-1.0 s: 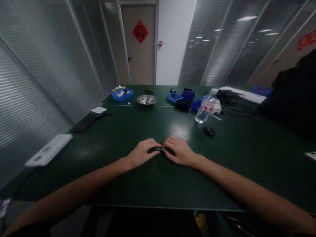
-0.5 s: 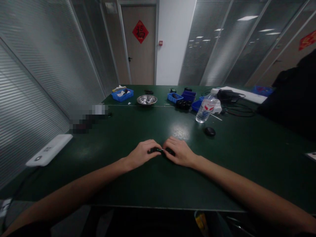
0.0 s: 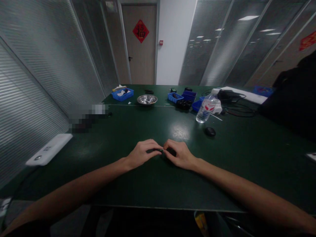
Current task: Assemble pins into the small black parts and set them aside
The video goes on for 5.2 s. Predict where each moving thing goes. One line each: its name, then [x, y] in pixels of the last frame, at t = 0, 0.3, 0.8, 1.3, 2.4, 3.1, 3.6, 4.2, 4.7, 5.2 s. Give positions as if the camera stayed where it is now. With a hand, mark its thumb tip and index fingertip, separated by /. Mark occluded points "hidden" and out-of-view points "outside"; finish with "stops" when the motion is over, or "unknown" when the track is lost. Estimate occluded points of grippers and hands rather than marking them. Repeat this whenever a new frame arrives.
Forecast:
small dark-handled screwdriver: [170, 151] [171, 151] [172, 151] [172, 149] [170, 145] [170, 148] [170, 148] [169, 148] [173, 140] [168, 140]
left hand: [160, 154]/[165, 150] [161, 155]/[165, 150] [162, 156]/[166, 152] [162, 157]/[167, 150] [160, 156]/[166, 146] [156, 149]/[161, 146] [155, 147]/[159, 143] [155, 147]/[158, 144] [154, 147]/[156, 137] [154, 147]/[157, 139]
right hand: [166, 153]/[165, 152] [166, 153]/[165, 152] [164, 153]/[164, 151] [166, 150]/[165, 148] [167, 145]/[164, 142] [164, 150]/[161, 145] [165, 149]/[161, 142] [165, 149]/[161, 144] [171, 139]/[168, 133] [175, 136]/[172, 135]

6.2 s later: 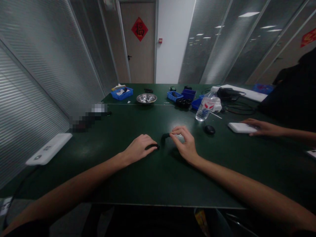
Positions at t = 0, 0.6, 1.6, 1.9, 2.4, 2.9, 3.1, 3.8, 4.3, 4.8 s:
small black plastic part: [155, 147] [114, 127] [98, 124] [98, 124] [99, 124] hidden hidden hidden hidden hidden
left hand: [156, 149]/[159, 146] [118, 129]/[119, 125] [101, 125]/[103, 123] [101, 125]/[102, 123] [101, 125]/[103, 123] [101, 124]/[103, 124] [100, 125]/[102, 125] stops

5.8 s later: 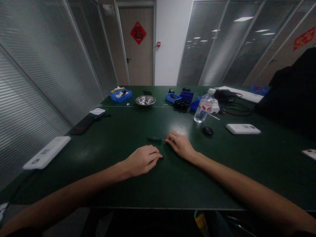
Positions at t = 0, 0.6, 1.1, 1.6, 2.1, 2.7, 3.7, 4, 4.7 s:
small black plastic part: [160, 157] [159, 157] [159, 157] [153, 154] [153, 154] stops
small dark-handled screwdriver: [157, 139] [157, 141] [158, 141] [158, 141] [158, 140] [158, 140] [158, 138] [162, 136] [172, 143]
left hand: [157, 160]/[163, 158] [149, 147]/[155, 146] [156, 158]/[161, 152] [154, 156]/[160, 152] [154, 157]/[160, 153] stops
right hand: [167, 141]/[167, 142] [167, 142]/[167, 143] [167, 143]/[167, 142] [167, 142]/[167, 142] [167, 141]/[167, 143] [167, 143]/[166, 142] [168, 142]/[166, 142] [170, 138]/[168, 135] [176, 137]/[176, 134]

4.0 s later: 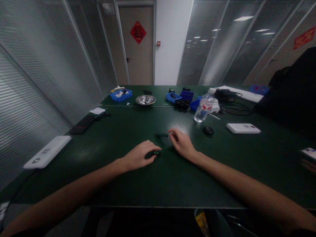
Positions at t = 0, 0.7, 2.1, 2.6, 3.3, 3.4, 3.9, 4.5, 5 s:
small black plastic part: [156, 153] [156, 154] [150, 145] [150, 145] [150, 145] [150, 145] [151, 145] stops
small dark-handled screwdriver: [163, 135] [173, 142] [167, 145] stops
left hand: [155, 157]/[163, 151] [156, 157]/[163, 151] [151, 148]/[153, 145] [151, 148]/[153, 144] [152, 148]/[154, 145] [152, 148]/[154, 144] [152, 148]/[155, 145] [153, 149]/[157, 146] [153, 149]/[157, 146]
right hand: [171, 137]/[169, 134] [177, 136]/[176, 133] [167, 147]/[160, 138] [166, 149]/[159, 139] [166, 149]/[159, 140] [165, 149]/[159, 141] [165, 150]/[159, 142] stops

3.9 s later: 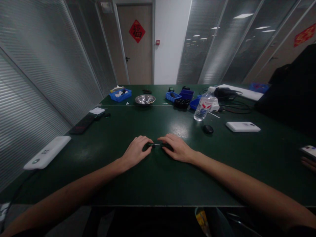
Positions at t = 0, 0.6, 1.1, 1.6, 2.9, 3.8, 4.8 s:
small black plastic part: [150, 145] [151, 146] [152, 146] [152, 148] [153, 147] [156, 150] [157, 150]
left hand: [152, 148]/[154, 145] [152, 149]/[157, 145] [153, 149]/[157, 146] [154, 151]/[157, 147] [153, 150]/[157, 146] [155, 153]/[160, 149] [155, 153]/[161, 147]
right hand: [165, 149]/[159, 141] [165, 149]/[159, 143] [166, 150]/[159, 143] [164, 150]/[159, 144] [163, 151]/[159, 148] stops

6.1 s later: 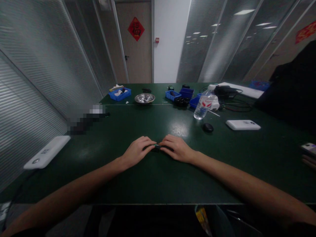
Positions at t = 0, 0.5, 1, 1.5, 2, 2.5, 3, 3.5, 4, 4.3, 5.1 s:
small black plastic part: [156, 148] [155, 149] [155, 149] [155, 149] [155, 149] [155, 149] [155, 149] [155, 149] [153, 147] [150, 147] [141, 139]
left hand: [153, 147]/[158, 145] [153, 146]/[157, 144] [151, 145]/[155, 142] [151, 146]/[154, 143] [151, 146]/[154, 143] [151, 146]/[154, 143] [151, 146]/[154, 143] [150, 144]/[155, 143] [155, 150]/[156, 146] [153, 150]/[153, 146] [141, 142]/[144, 139]

